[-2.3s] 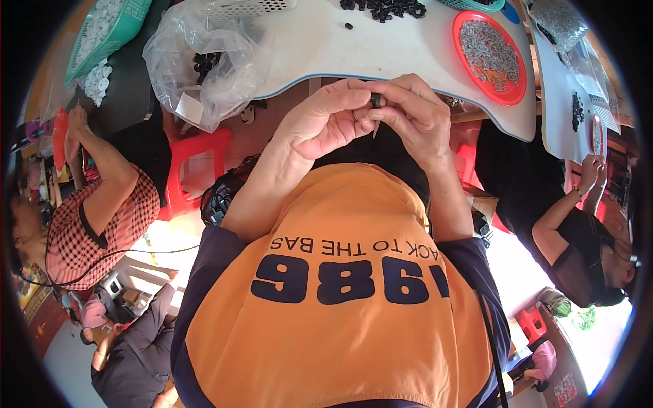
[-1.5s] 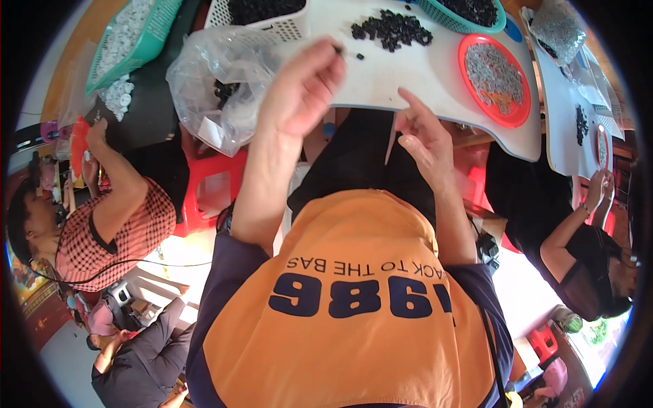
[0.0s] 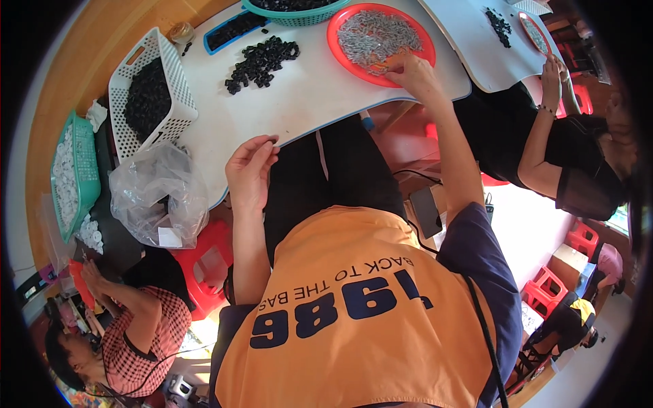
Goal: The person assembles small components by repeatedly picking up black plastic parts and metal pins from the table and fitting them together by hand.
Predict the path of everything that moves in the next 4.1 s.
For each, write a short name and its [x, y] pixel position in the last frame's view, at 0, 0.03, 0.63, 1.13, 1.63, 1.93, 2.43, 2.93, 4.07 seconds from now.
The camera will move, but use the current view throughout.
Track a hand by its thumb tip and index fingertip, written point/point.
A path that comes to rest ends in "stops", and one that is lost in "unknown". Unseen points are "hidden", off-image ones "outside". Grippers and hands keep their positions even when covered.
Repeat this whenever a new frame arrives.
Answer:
small black plastic part: [273, 141] [274, 138] [292, 133] [292, 136] [285, 140] [275, 137] [258, 141] [262, 139] [265, 143]
small metal pin: hidden hidden [329, 115] [294, 139] hidden hidden hidden hidden hidden
left hand: [265, 145]/[266, 138] [266, 144]/[267, 136] [277, 142]/[282, 127] [275, 152]/[279, 140] [270, 150]/[271, 140] [260, 151]/[262, 142] [245, 154]/[248, 147] [249, 153]/[248, 143] [247, 154]/[250, 149]
right hand: [389, 75]/[390, 69] [391, 74]/[392, 68] [336, 109]/[328, 99] [299, 144]/[296, 133] [291, 162]/[282, 141] [292, 77]/[288, 68] [289, 75]/[288, 72] [267, 141]/[257, 135] [268, 143]/[263, 136]

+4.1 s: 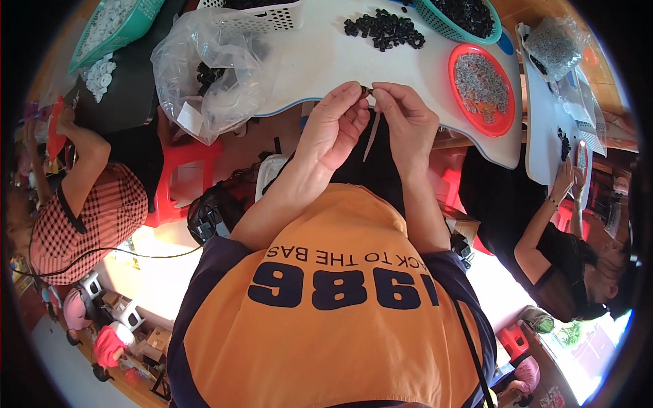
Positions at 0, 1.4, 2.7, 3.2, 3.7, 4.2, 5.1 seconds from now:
small black plastic part: [363, 92] [363, 93] [366, 110] [368, 110] hidden hidden hidden
left hand: [350, 88]/[354, 86] [350, 89]/[355, 86] [355, 108]/[367, 104] [357, 109]/[363, 106] [299, 8]/[309, 6] [382, 49]/[382, 47] [362, 98]/[361, 90]
right hand: [378, 93]/[377, 85] [368, 104]/[371, 92] [363, 123]/[357, 103] [364, 121]/[362, 101] [399, 129]/[399, 108] [426, 159]/[426, 144] [477, 113]/[477, 106]

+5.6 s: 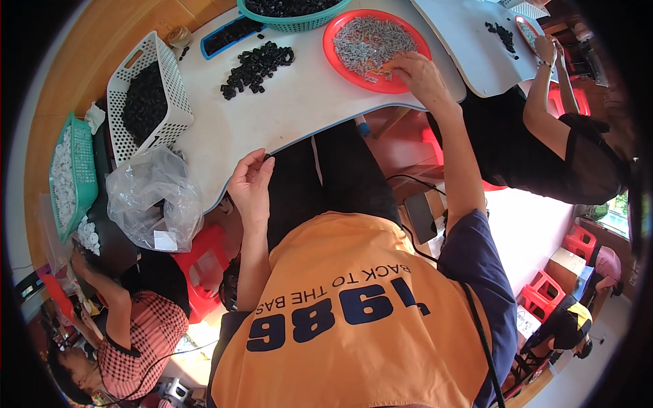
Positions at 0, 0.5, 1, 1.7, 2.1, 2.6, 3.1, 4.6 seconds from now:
small black plastic part: [266, 156] [268, 162] [270, 161] [273, 166] [283, 174] [282, 185] [248, 166] [271, 164]
small metal pin: hidden hidden hidden [282, 161] [284, 175] hidden hidden hidden
left hand: [270, 159]/[263, 152] [270, 166]/[265, 159] [272, 166]/[265, 158] [270, 178]/[267, 159] [283, 181]/[280, 170] [275, 189]/[276, 180] [242, 175]/[244, 164] [261, 171]/[262, 159]
right hand: [397, 71]/[390, 65] [382, 69]/[380, 66] [373, 65]/[375, 62] [293, 164]/[282, 145] [298, 176]/[278, 151] [284, 176]/[273, 163] [276, 77]/[278, 69] [282, 174]/[272, 156]

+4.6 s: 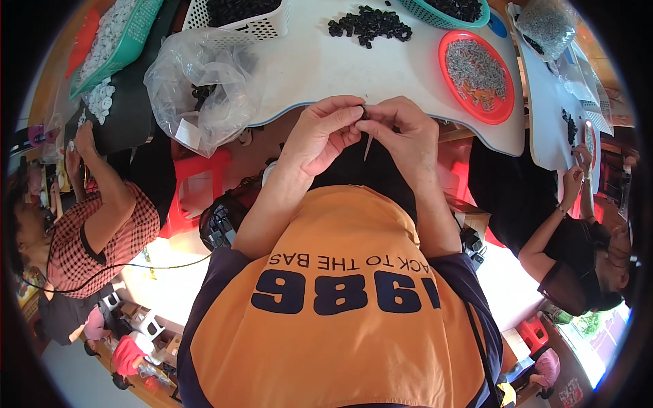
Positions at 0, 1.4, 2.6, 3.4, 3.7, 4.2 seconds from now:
small black plastic part: [362, 110] [362, 117] [360, 132] [352, 125] hidden hidden
left hand: [350, 111]/[358, 101] [353, 119]/[356, 114] [347, 135]/[352, 127] [338, 120]/[349, 117] outside [362, 49]/[359, 44]
right hand: [366, 125]/[366, 105] [361, 127]/[360, 104] [357, 141]/[354, 122] [353, 157]/[367, 93] [388, 150]/[393, 118] [420, 167]/[422, 149]

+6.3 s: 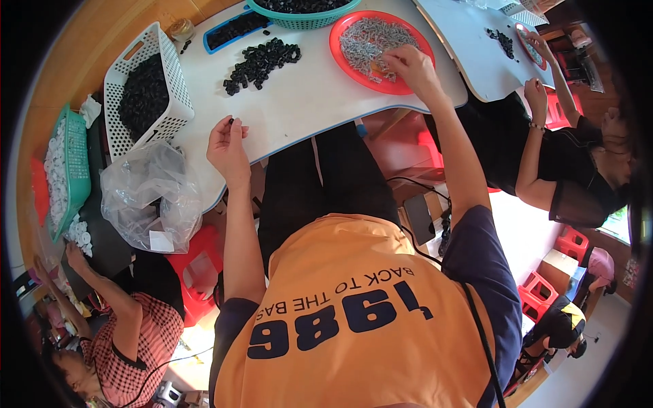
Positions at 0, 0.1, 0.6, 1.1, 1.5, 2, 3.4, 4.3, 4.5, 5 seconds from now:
small black plastic part: [232, 120] [231, 121] [236, 118] [274, 153] [295, 167] [274, 150] [235, 120] [232, 119] [234, 118] [243, 125]
small metal pin: hidden hidden hidden [288, 152] [298, 166] hidden hidden hidden hidden hidden
small black plastic part: hidden hidden hidden hidden hidden hidden hidden [296, 65] [289, 61] [291, 104]
left hand: [237, 122]/[233, 117] [237, 122]/[233, 117] [242, 123]/[236, 115] [281, 160]/[272, 147] [295, 175]/[290, 165] [275, 157]/[271, 148] [240, 123]/[235, 118] [237, 121]/[232, 119] [239, 121]/[233, 118] [248, 131]/[243, 124]
right hand: [387, 58]/[387, 55] [391, 58]/[391, 56] [397, 56]/[389, 56] [301, 149]/[296, 141] [307, 171]/[305, 163] [294, 129]/[289, 122] [265, 106]/[260, 96] [294, 60]/[296, 55] [290, 61]/[291, 57] [295, 105]/[281, 98]

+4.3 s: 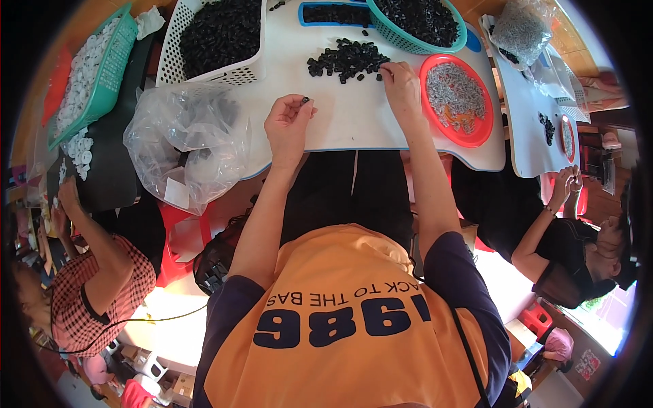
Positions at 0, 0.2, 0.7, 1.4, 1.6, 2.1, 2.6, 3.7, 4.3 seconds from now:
small black plastic part: [305, 99] [307, 99] [318, 110] [370, 164] [370, 165] [367, 167] [365, 177] [374, 180] [377, 189]
small black plastic part: [380, 76] [375, 69] [386, 116] [377, 166] [376, 165] [372, 169] hidden hidden hidden
left hand: [310, 103]/[304, 98] [311, 103]/[306, 98] [321, 118]/[318, 110] [364, 173]/[369, 156] [362, 171]/[369, 155] [360, 173]/[369, 154] [357, 179]/[366, 158] [362, 186]/[370, 177] [368, 195]/[372, 181]
right hand: [381, 71]/[384, 67] [377, 70]/[378, 67] [392, 119]/[379, 105] [383, 173]/[382, 159] [381, 174]/[383, 161] [371, 182]/[377, 160] [364, 194]/[359, 172] [370, 193]/[373, 171] [372, 198]/[376, 178]

